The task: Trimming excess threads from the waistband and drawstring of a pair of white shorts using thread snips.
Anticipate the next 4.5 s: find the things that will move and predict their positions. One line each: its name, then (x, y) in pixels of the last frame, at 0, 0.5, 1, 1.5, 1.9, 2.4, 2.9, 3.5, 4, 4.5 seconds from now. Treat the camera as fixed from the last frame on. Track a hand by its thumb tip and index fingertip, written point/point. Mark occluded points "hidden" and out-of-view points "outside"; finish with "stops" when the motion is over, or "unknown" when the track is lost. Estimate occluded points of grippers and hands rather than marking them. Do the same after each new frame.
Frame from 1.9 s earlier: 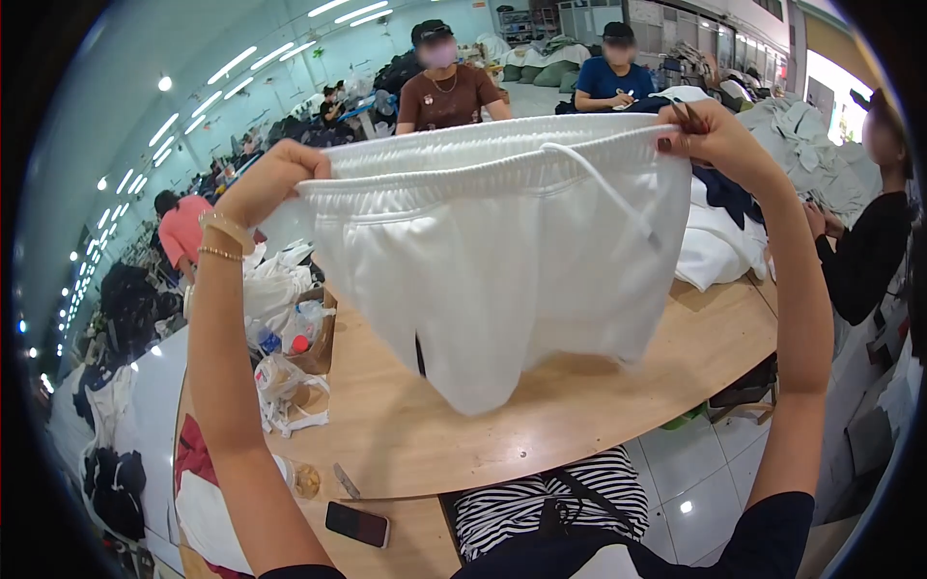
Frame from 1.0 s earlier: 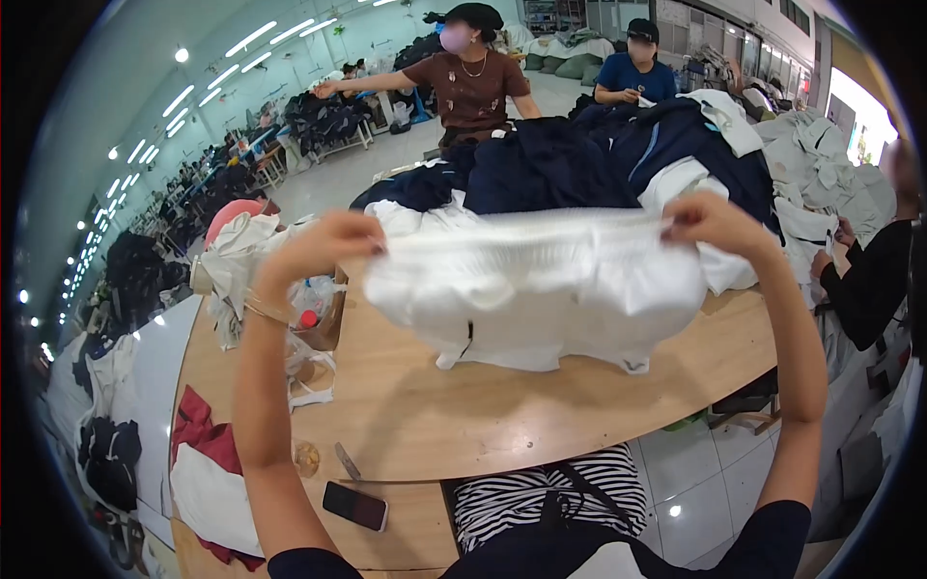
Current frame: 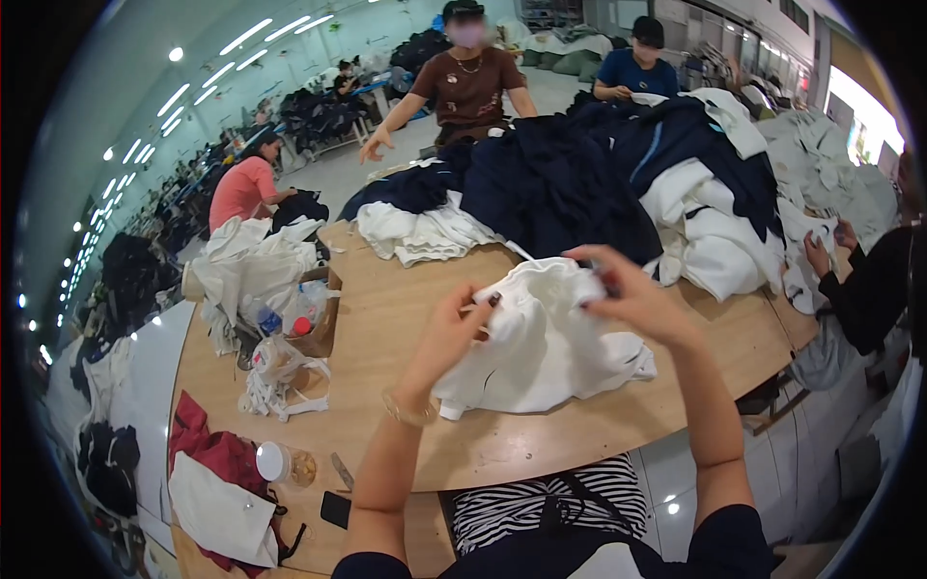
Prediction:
white shorts with dark stripe: (539, 340) (551, 342) (650, 181) (721, 109) (720, 126) stops
white shorts with dark stripe: (420, 229) (420, 229) (420, 229) (420, 229) (420, 229) (420, 229) (420, 229) (420, 229) (426, 213) (414, 151)
red thread snips: (594, 271) (616, 286) (707, 52) (736, 129) (667, 339) (668, 341) (660, 343) (645, 341) stops
left hand: (497, 305)/(493, 308) (560, 426)/(506, 335) (556, 465)/(554, 427) (557, 468)/(563, 442) (493, 402)/(491, 378) (445, 414)/(439, 394) (447, 378)/(444, 360) (432, 258)/(422, 249) (411, 205)/(407, 196) (320, 68)/(325, 50)
right hand: (587, 310)/(572, 265) (583, 322)/(574, 274) (695, 48)/(695, 32) (728, 137)/(719, 128) (666, 343)/(666, 327) (668, 344)/(668, 330) (662, 348)/(662, 335) (644, 355)/(651, 349) (628, 348)/(641, 341) (636, 348)/(640, 343)

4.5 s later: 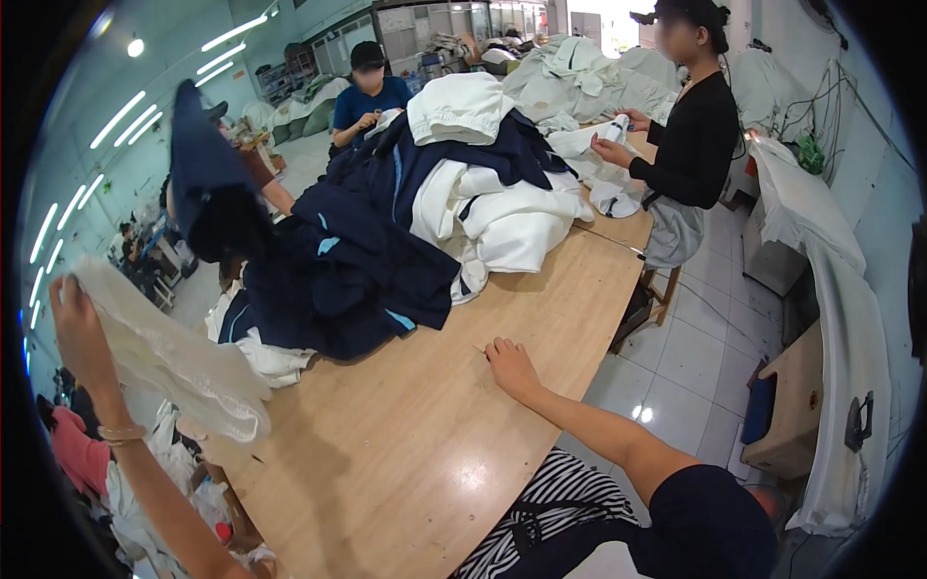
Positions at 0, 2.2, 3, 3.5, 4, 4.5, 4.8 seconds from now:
white shorts with dark stripe: (171, 355) (412, 482) (475, 493) (463, 494) stops
red thread snips: (485, 352) hidden (456, 462) (465, 438) (481, 469) stops
left hand: (76, 300)/(71, 277) (294, 573)/(297, 564) (444, 508)/(424, 499) (442, 496)/(445, 486) stops
right hand: (488, 361)/(489, 354) (407, 252)/(407, 263) (455, 475)/(448, 475) (469, 447)/(459, 442) (475, 481)/(476, 464) stops

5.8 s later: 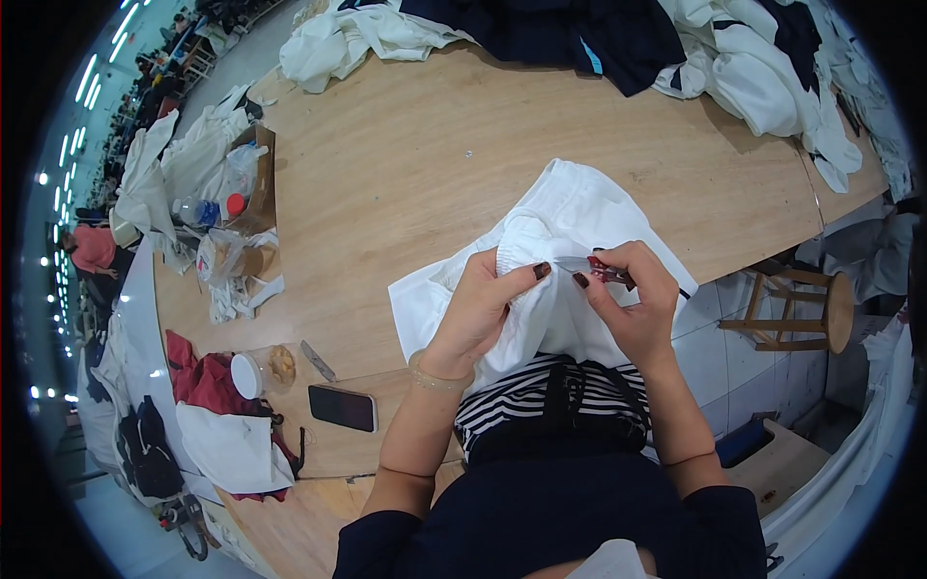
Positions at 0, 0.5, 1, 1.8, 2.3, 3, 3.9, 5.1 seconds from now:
white shorts with dark stripe: (558, 282) (548, 287) (543, 293) stops
red thread snips: (597, 269) (685, 203) (603, 166) (632, 266) (617, 271) (602, 256) (572, 266) (565, 264)
left hand: (538, 268)/(550, 258) (494, 284)/(480, 268) (471, 287)/(464, 273) (464, 320)/(488, 293) (527, 286)/(524, 275) (514, 267)/(514, 262) (517, 259)/(511, 247) (508, 239)/(499, 224)
right hand: (583, 276)/(599, 264) (663, 205)/(671, 204) (586, 179)/(579, 167) (639, 272)/(616, 247) (618, 281)/(602, 260) (595, 264)/(582, 251) (569, 273)/(582, 265) (565, 274)/(580, 267)

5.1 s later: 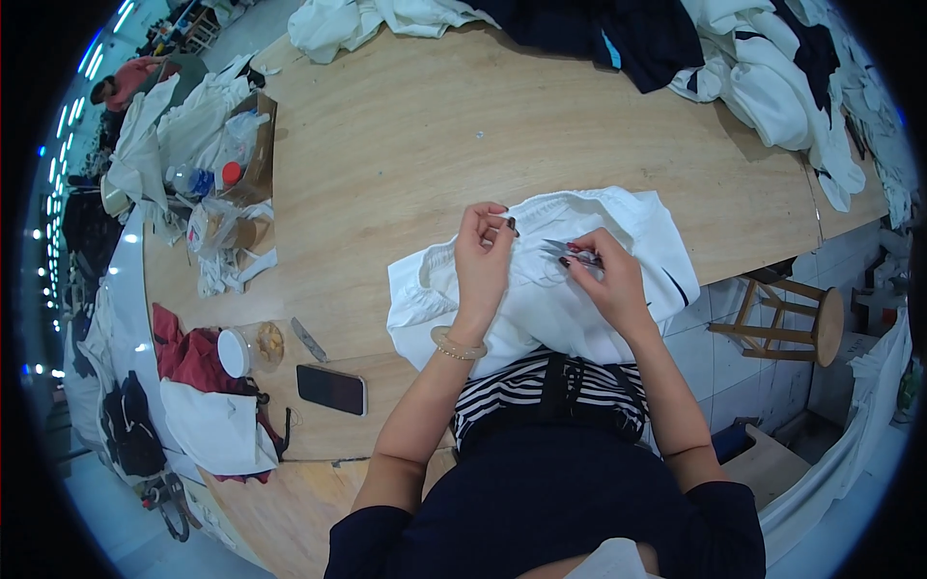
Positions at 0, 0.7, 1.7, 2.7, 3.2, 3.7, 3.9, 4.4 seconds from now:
white shorts with dark stripe: (547, 282) (646, 193) (745, 408) (598, 263) (600, 266) (574, 257) (575, 303) (585, 262)
red thread snips: (572, 253) (541, 260) (722, 66) (597, 212) (598, 221) (601, 201) (579, 188) (551, 181)
left hand: (515, 223)/(507, 207) outside (379, 202)/(415, 193) (531, 247)/(532, 236) (541, 249)/(547, 230) (523, 238)/(517, 216) (522, 234)/(516, 210) (514, 211)/(516, 198)
right hand: (571, 264)/(586, 257) (543, 272)/(533, 221) (727, 71)/(715, 70) (571, 213)/(558, 213) (567, 218)/(571, 221) (590, 205)/(586, 183) (564, 187)/(558, 173) (553, 188)/(548, 172)

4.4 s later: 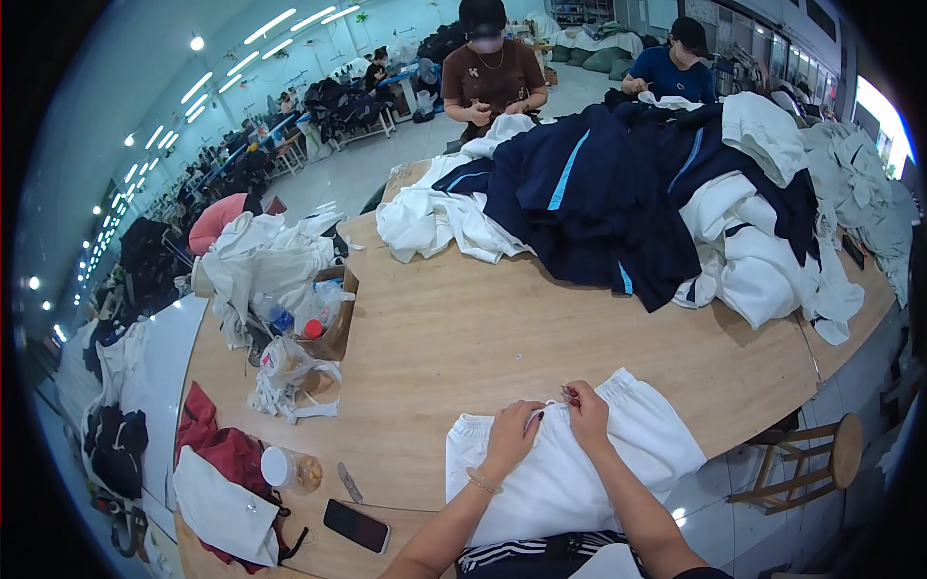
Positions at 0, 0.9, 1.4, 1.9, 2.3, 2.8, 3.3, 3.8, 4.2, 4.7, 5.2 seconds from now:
red thread snips: (571, 395) (567, 397) (567, 397) (564, 398) (563, 398) (564, 398) (564, 394) (613, 379) (589, 412) (583, 397) (583, 394)
left hand: (539, 419)/(541, 409) (539, 420)/(541, 410) (540, 419)/(542, 410) (537, 426)/(540, 416) (551, 429)/(545, 409) (566, 452)/(565, 442) (588, 550)/(588, 568) (588, 578)/(609, 576) (556, 474)/(557, 453) (554, 474)/(553, 447) (553, 474)/(552, 447)
right hand: (572, 400)/(569, 388) (571, 402)/(569, 392) (571, 402)/(569, 393) (569, 408)/(567, 397) (569, 402)/(567, 392) (567, 404)/(566, 394) (568, 402)/(567, 391) (603, 383)/(595, 379) (574, 420)/(578, 410) (567, 411)/(569, 406) (569, 406)/(569, 403)

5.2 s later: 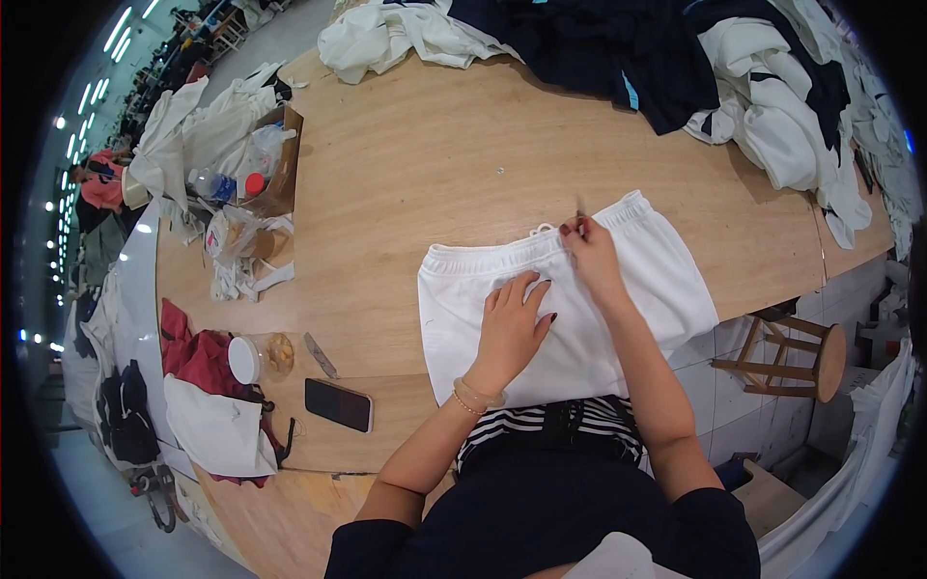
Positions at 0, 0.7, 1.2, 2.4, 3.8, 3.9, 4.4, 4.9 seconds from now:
white shorts with dark stripe: (561, 308) (582, 311) (587, 308) (581, 314) (581, 311) (580, 310) (594, 321) (599, 318)
red thread snips: (581, 220) (544, 237) (549, 237) (591, 215) (584, 246) (589, 248) (579, 263) (585, 246)
left hand: (549, 319)/(547, 285) (543, 321)/(542, 287) (531, 283)/(532, 263) (513, 217)/(516, 222) (551, 283)/(537, 238) (547, 279)/(532, 239) (546, 291)/(531, 260) (545, 285)/(540, 246)
right hand: (564, 234)/(564, 231) (546, 252)/(551, 246) (538, 249)/(548, 247) (582, 236)/(574, 234) (576, 256)/(577, 250) (581, 257)/(584, 252) (553, 284)/(550, 236) (573, 255)/(580, 239)

